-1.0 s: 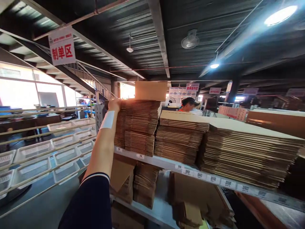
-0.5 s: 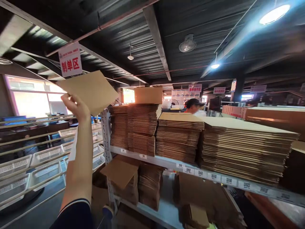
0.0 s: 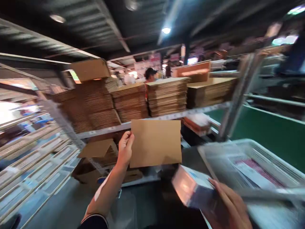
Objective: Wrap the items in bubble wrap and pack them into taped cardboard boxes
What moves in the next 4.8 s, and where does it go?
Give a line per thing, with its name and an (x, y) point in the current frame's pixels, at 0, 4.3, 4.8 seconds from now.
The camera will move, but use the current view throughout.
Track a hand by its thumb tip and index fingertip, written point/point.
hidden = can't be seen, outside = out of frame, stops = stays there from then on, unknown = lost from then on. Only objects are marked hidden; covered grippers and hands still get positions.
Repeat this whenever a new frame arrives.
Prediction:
flat brown cardboard box: (156, 142) (249, 178) (249, 178)
small white product box: (193, 188) outside outside

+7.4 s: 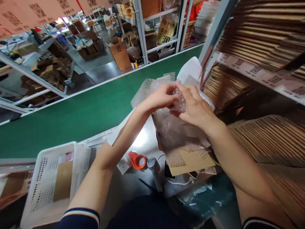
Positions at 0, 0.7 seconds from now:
bunch of bubble wrap scraps: (177, 111) (184, 99)
left hand: (179, 96)/(179, 92) (158, 124)/(163, 121)
right hand: (178, 108)/(178, 81) (201, 108)/(197, 87)

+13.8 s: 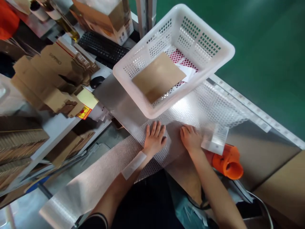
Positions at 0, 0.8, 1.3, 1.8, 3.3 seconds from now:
long bubble wrap sheet: (174, 130) (173, 127) (171, 128) (170, 130) (167, 129)
black utility knife: (203, 184) (203, 184) (203, 184) (203, 184) (171, 159)
left hand: (165, 138)/(165, 126) (160, 137)/(151, 126) (155, 141)/(146, 124) (155, 139)/(147, 123) (143, 129)/(146, 124)
right hand: (182, 128)/(181, 129) (167, 136)/(165, 136) (162, 141)/(161, 140) (161, 141)/(161, 142) (170, 161)/(172, 156)

